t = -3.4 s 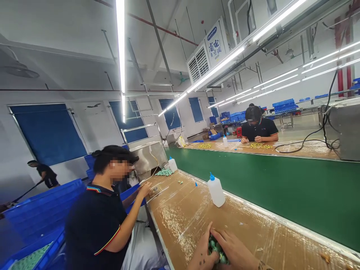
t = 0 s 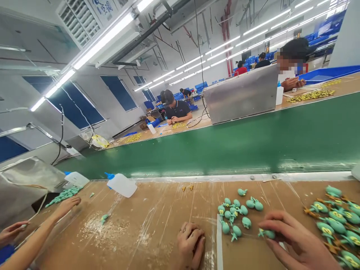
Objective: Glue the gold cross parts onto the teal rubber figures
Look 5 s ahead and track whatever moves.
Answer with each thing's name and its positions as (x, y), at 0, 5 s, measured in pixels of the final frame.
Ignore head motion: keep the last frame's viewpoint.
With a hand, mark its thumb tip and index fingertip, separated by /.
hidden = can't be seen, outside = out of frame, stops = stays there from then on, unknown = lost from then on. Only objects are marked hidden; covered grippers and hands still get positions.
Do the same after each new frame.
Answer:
teal rubber figure: (268, 234) (262, 220)
left hand: (197, 235)/(202, 237) (218, 240)/(217, 244)
right hand: (264, 238)/(257, 232) (270, 260)/(264, 248)

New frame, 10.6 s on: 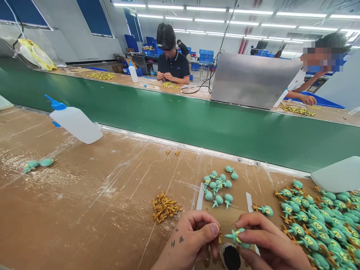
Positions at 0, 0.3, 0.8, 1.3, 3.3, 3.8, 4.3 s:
teal rubber figure: hidden (236, 237) (256, 230) hidden hidden hidden hidden
gold cross part: (219, 236) (221, 236) (241, 227) hidden hidden hidden hidden
gold cross part: hidden hidden hidden hidden (219, 239) (220, 244) (230, 237)
left hand: (220, 223)/(216, 234) (221, 225)/(214, 236) (212, 210)/(209, 207) (211, 203)/(205, 204) (221, 238)/(216, 238) (222, 237)/(215, 241) (222, 231)/(219, 222)

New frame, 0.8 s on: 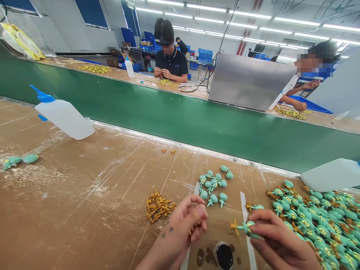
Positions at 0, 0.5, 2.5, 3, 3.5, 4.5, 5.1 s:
teal rubber figure: hidden hidden hidden hidden (241, 238) (260, 211) (260, 211)
teal rubber figure: hidden hidden (213, 200) (213, 200) (213, 200) (213, 201) (238, 238)
gold cross part: hidden hidden (213, 239) (214, 243) (224, 236) (242, 217) (249, 209)
left hand: (207, 210)/(204, 206) (206, 202)/(200, 204) (215, 238)/(210, 238) (216, 237)/(209, 241) (216, 230)/(214, 221) (205, 225)/(200, 218) (208, 228)/(204, 219)

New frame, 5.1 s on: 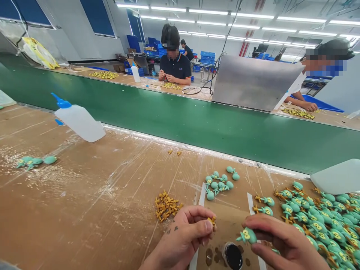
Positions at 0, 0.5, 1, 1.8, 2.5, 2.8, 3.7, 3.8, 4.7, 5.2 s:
teal rubber figure: (247, 236) (246, 250) (241, 238) (245, 240) (250, 235) (252, 234) (243, 232) (241, 233) (237, 238) (233, 244)
gold cross part: (212, 221) (216, 226) (222, 233) (221, 236) (185, 174) (176, 159) stops
gold cross part: hidden hidden hidden hidden hidden (203, 201) (214, 229) (215, 233) (213, 235) (216, 240)
left hand: (217, 226)/(212, 217) (217, 226)/(212, 224) (224, 236)/(216, 231) (225, 245)/(217, 237) (184, 170)/(183, 167) (203, 207)/(215, 203) (217, 236)/(222, 231) (213, 234)/(219, 234) (204, 238)/(213, 228) (204, 238)/(222, 231)
right hand: (250, 242)/(245, 232) (247, 259)/(237, 250) (242, 248)/(241, 235) (247, 250)/(244, 239) unknown

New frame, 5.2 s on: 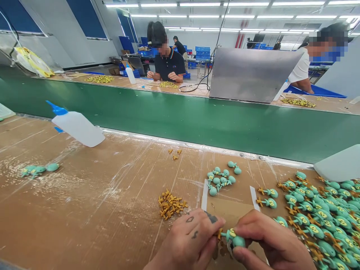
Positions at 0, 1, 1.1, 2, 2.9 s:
teal rubber figure: (235, 238) (276, 182) (269, 184) (245, 223) (242, 223)
gold cross part: (220, 234) (220, 203) (220, 203) (224, 221) (227, 222)
left hand: (208, 233)/(225, 225) (185, 204)/(194, 204) (198, 205)/(208, 209) (220, 216)/(219, 221) (216, 212)/(215, 206)
right hand: (234, 251)/(233, 240) (275, 185)/(273, 181) (269, 187)/(267, 184) (247, 231)/(243, 222) (244, 231)/(241, 223)

